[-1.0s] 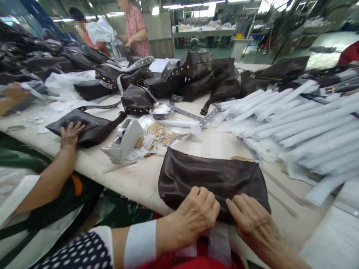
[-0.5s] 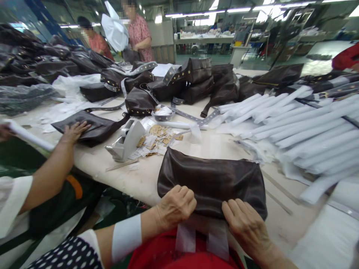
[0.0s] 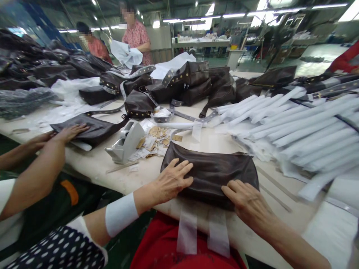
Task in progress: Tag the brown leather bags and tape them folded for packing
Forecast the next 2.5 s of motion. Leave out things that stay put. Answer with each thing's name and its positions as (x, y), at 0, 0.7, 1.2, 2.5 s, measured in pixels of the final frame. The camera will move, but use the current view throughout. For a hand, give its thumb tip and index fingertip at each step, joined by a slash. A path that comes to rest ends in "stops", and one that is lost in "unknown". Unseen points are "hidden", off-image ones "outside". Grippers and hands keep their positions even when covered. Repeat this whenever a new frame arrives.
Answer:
brown leather bag: (210, 174) (210, 175) (206, 177) (203, 170)
left hand: (182, 181)/(191, 182) (181, 194)/(195, 193) (188, 205)/(198, 192) (209, 189)/(222, 179)
right hand: (237, 193)/(225, 195) (239, 204)/(222, 193) (237, 208)/(222, 196) (337, 185)/(320, 188)

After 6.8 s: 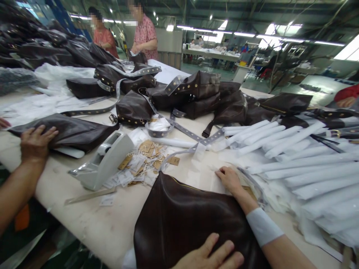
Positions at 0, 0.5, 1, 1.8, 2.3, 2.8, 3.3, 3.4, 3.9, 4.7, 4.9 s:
brown leather bag: (194, 228) (203, 237) (204, 243) (202, 233) (203, 233) (205, 233) (205, 233) (204, 235) (203, 232) stops
translucent wrapping strip: (219, 178) (238, 171) (276, 228) (248, 268) (242, 261) (242, 265) (244, 266) (243, 267) (240, 265) (238, 243) (237, 239)
left hand: outside/(238, 266) outside outside outside outside outside outside outside outside outside outside
right hand: (217, 171)/(219, 175) (242, 160)/(244, 162) (310, 243)/(303, 236) outside outside outside outside outside outside outside outside

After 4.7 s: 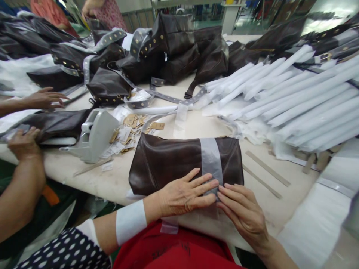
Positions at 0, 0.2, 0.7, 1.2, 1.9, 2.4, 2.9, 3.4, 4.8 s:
left hand: (204, 202)/(212, 197) (204, 201)/(211, 196) (212, 199)/(224, 187) (208, 199)/(224, 190) (209, 199)/(224, 191) (209, 198)/(217, 187) (206, 205)/(211, 195) (207, 195)/(209, 197) (204, 207)/(209, 205)
right hand: (222, 202)/(217, 197) (219, 200)/(216, 196) (221, 199)/(214, 194) (228, 216)/(220, 208) (227, 222)/(214, 218) (226, 208)/(213, 205) (226, 204)/(214, 202) (221, 197)/(216, 196) (219, 187)/(220, 193)

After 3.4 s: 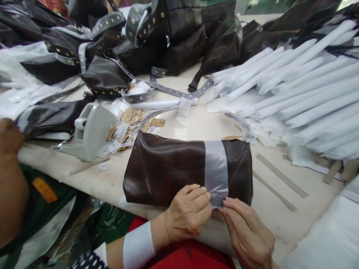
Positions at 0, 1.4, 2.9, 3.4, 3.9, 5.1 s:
brown leather bag: (188, 171) (188, 171) hidden hidden (180, 171) (181, 168)
left hand: (210, 210)/(212, 210) (206, 221)/(212, 217) unknown
right hand: (226, 211)/(220, 210) (225, 200)/(225, 205) outside outside (260, 255)/outside (221, 189)/(221, 180)

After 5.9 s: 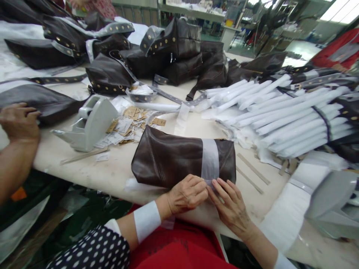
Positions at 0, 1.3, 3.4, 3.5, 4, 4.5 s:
brown leather bag: (184, 161) (187, 161) (190, 156) (185, 157) (183, 150) (187, 152)
translucent wrapping strip: (182, 120) (182, 120) (182, 120) (182, 120) (174, 118) (166, 106)
left hand: (205, 194)/(203, 195) (143, 185)/(155, 166) (147, 176)/(163, 172) (154, 178)/(163, 173) (156, 175)/(159, 167) (160, 179)/(163, 174)
right hand: (221, 197)/(207, 189) (215, 175)/(212, 160) (234, 151)/(232, 143) (188, 123)/(188, 120) (167, 112)/(173, 116) (162, 94)/(168, 100)

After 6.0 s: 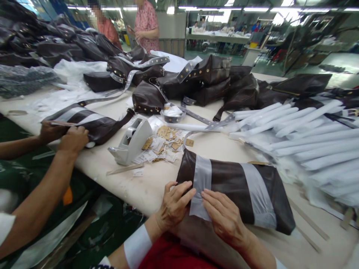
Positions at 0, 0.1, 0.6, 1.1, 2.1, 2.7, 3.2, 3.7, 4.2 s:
translucent wrapping strip: (201, 185) (202, 186) (200, 188) (197, 188) (197, 185) (198, 180) (198, 177) (197, 179) hidden
left hand: (184, 198)/(195, 192) (186, 197)/(197, 194) (191, 203)/(200, 200) (191, 204)/(197, 201) (191, 205)/(196, 203) (192, 205)/(195, 203) (190, 203)/(195, 201) (191, 210)/(190, 209) unknown
right hand: (214, 210)/(200, 203) (213, 211)/(199, 204) (211, 220)/(197, 210) (205, 207)/(199, 199) (208, 216)/(197, 211) (209, 220)/(197, 212) (199, 207)/(196, 203) (200, 210)/(197, 205) unknown

